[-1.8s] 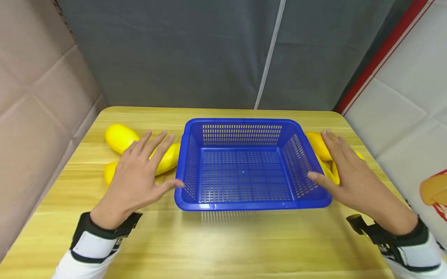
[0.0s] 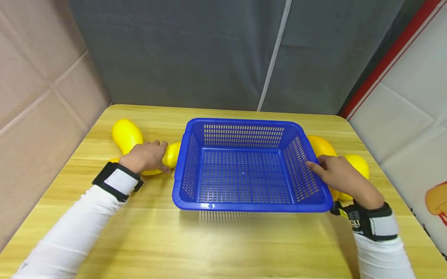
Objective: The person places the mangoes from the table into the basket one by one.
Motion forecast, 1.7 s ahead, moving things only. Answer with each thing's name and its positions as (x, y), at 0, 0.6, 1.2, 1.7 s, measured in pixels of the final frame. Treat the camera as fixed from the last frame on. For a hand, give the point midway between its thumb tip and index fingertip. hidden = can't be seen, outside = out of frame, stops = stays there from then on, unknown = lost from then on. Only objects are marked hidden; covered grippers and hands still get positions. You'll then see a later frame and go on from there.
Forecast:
long yellow mango: (159, 158) (160, 150) (166, 119) (204, 124)
left hand: (165, 160) (161, 151) (163, 121) (203, 122)

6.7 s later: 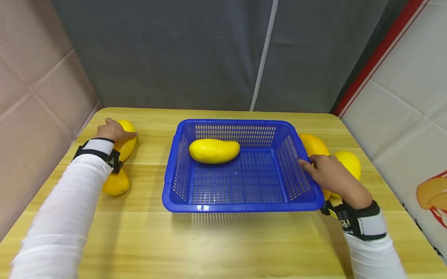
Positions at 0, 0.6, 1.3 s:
long yellow mango: (124, 140) (130, 130) (184, 93)
left hand: (119, 127) (128, 124) (180, 92)

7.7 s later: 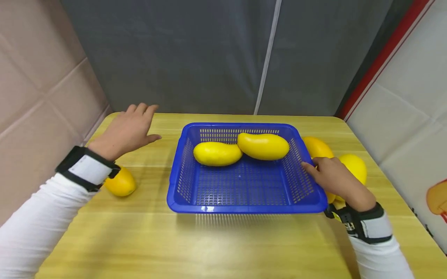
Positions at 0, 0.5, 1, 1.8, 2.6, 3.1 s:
small orange-yellow mango: (120, 181) (120, 181) (120, 181) (122, 182) (160, 140) hidden
left hand: (155, 123) (119, 159) (119, 172) (126, 182) (159, 143) unknown

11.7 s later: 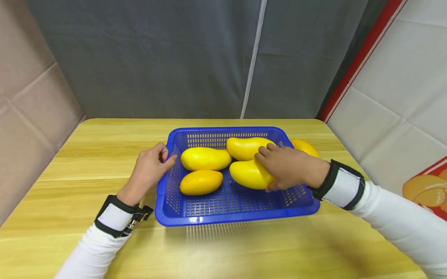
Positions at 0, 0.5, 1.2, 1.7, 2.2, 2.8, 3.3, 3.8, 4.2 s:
right hand: (263, 176) (254, 179) (251, 183) (252, 178) (254, 174) (271, 161) (299, 149) (320, 168) (316, 177)

